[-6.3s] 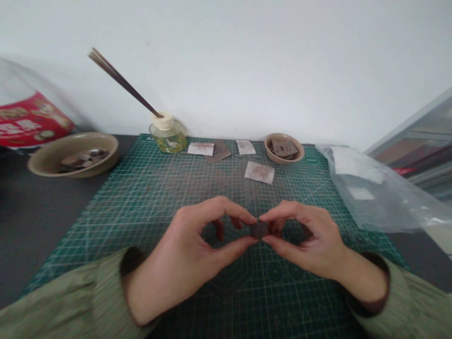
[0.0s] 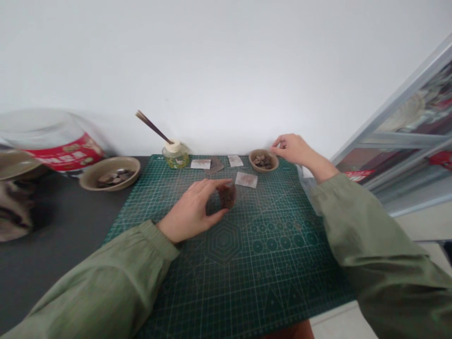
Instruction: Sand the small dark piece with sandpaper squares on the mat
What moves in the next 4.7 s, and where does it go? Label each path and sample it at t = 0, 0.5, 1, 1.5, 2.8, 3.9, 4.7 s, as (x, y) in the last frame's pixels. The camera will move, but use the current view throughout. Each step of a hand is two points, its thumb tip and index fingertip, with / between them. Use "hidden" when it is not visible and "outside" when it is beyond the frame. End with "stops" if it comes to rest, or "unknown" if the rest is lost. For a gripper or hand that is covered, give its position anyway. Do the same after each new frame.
brown printed sandpaper square: (227, 195) (229, 196) (261, 160) stops
white sandpaper square with blue back: (235, 161) (235, 161) (235, 161) (235, 161) (234, 161) (250, 215) (238, 198)
left hand: (225, 209)/(231, 183) (224, 209)/(232, 184) (225, 197)/(225, 182) (223, 198)/(224, 183) (222, 198)/(225, 183) (238, 209)/(236, 214) (228, 201)/(225, 203)
right hand: (269, 151)/(272, 151) (235, 197)/(240, 200) (265, 159)/(267, 165) (269, 158)/(272, 154) (240, 161)/(242, 157) (252, 204)/(235, 205) (249, 193)/(253, 199)

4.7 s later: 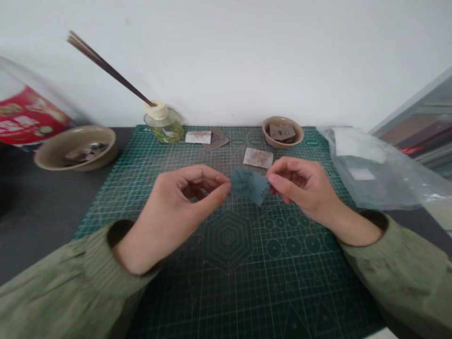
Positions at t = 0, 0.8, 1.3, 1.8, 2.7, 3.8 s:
white sandpaper square with blue back: (249, 186) (243, 178) (248, 166) (252, 167) stops
left hand: (233, 187)/(229, 190) (245, 196)/(236, 204) (235, 187)/(226, 186) (235, 194)/(229, 192) stops
right hand: (265, 176)/(270, 184) (261, 182)/(269, 183) (268, 187)/(274, 197) (272, 187)/(275, 196) (275, 193)/(275, 200) (274, 190)/(275, 197)

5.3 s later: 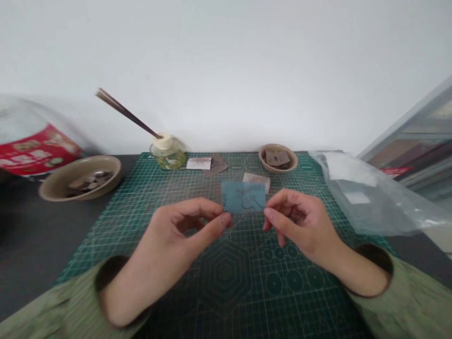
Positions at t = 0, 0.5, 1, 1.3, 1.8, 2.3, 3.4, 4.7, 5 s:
white sandpaper square with blue back: (244, 197) (241, 195) (245, 198) (246, 198) (250, 216) (254, 226) (244, 214) (239, 199) (244, 205)
left hand: (235, 219)/(230, 224) (233, 216)/(226, 222) (235, 217)/(230, 225) (234, 219)/(231, 227) (227, 221)/(224, 228) (225, 222)/(227, 229) (216, 221)/(230, 216) (236, 222)/(229, 227) (234, 223)/(229, 226)
right hand: (257, 221)/(265, 215) (263, 208)/(266, 211) (263, 213)/(260, 212) (264, 216)/(262, 216) (263, 212)/(258, 207) (265, 208)/(259, 205) (259, 204)/(249, 206) (262, 204)/(262, 205) (258, 213)/(264, 214)

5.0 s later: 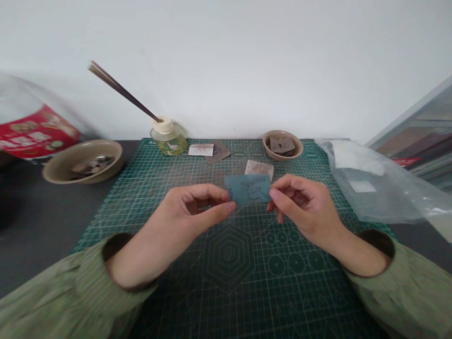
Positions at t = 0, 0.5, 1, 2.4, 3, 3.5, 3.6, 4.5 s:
white sandpaper square with blue back: (248, 189) (248, 190) (243, 193) (252, 247) (249, 233) (250, 225) stops
left hand: (238, 207)/(233, 210) (238, 206)/(234, 209) (224, 201)/(234, 199) (239, 264)/(269, 233) (246, 252)/(259, 215) (251, 242)/(250, 210) (254, 249)/(251, 210) (90, 171)/(88, 164)
right hand: (262, 198)/(268, 199) (263, 198)/(268, 199) (272, 183)/(266, 172) (225, 144)/(217, 129) (262, 209)/(257, 200) (259, 239)/(250, 205) (259, 240)/(250, 206) (262, 227)/(253, 205)

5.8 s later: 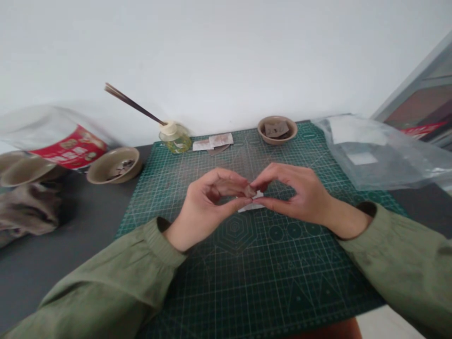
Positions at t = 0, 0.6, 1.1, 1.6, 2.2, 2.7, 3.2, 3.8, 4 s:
small flat brown piece: (250, 191) (250, 192) (252, 193) (244, 183) hidden hidden hidden hidden hidden
left hand: (251, 203)/(244, 184) (250, 203)/(251, 185) (251, 204)/(255, 188) (242, 193)/(244, 178) (101, 172)/(111, 165) (116, 175)/(112, 175) unknown
right hand: (253, 203)/(254, 192) (254, 203)/(251, 184) (255, 207)/(250, 183) (256, 186)/(251, 177) (258, 180)/(255, 180) (259, 180)/(255, 179) (258, 182)/(255, 179) (254, 208)/(249, 193) (253, 205)/(251, 194)

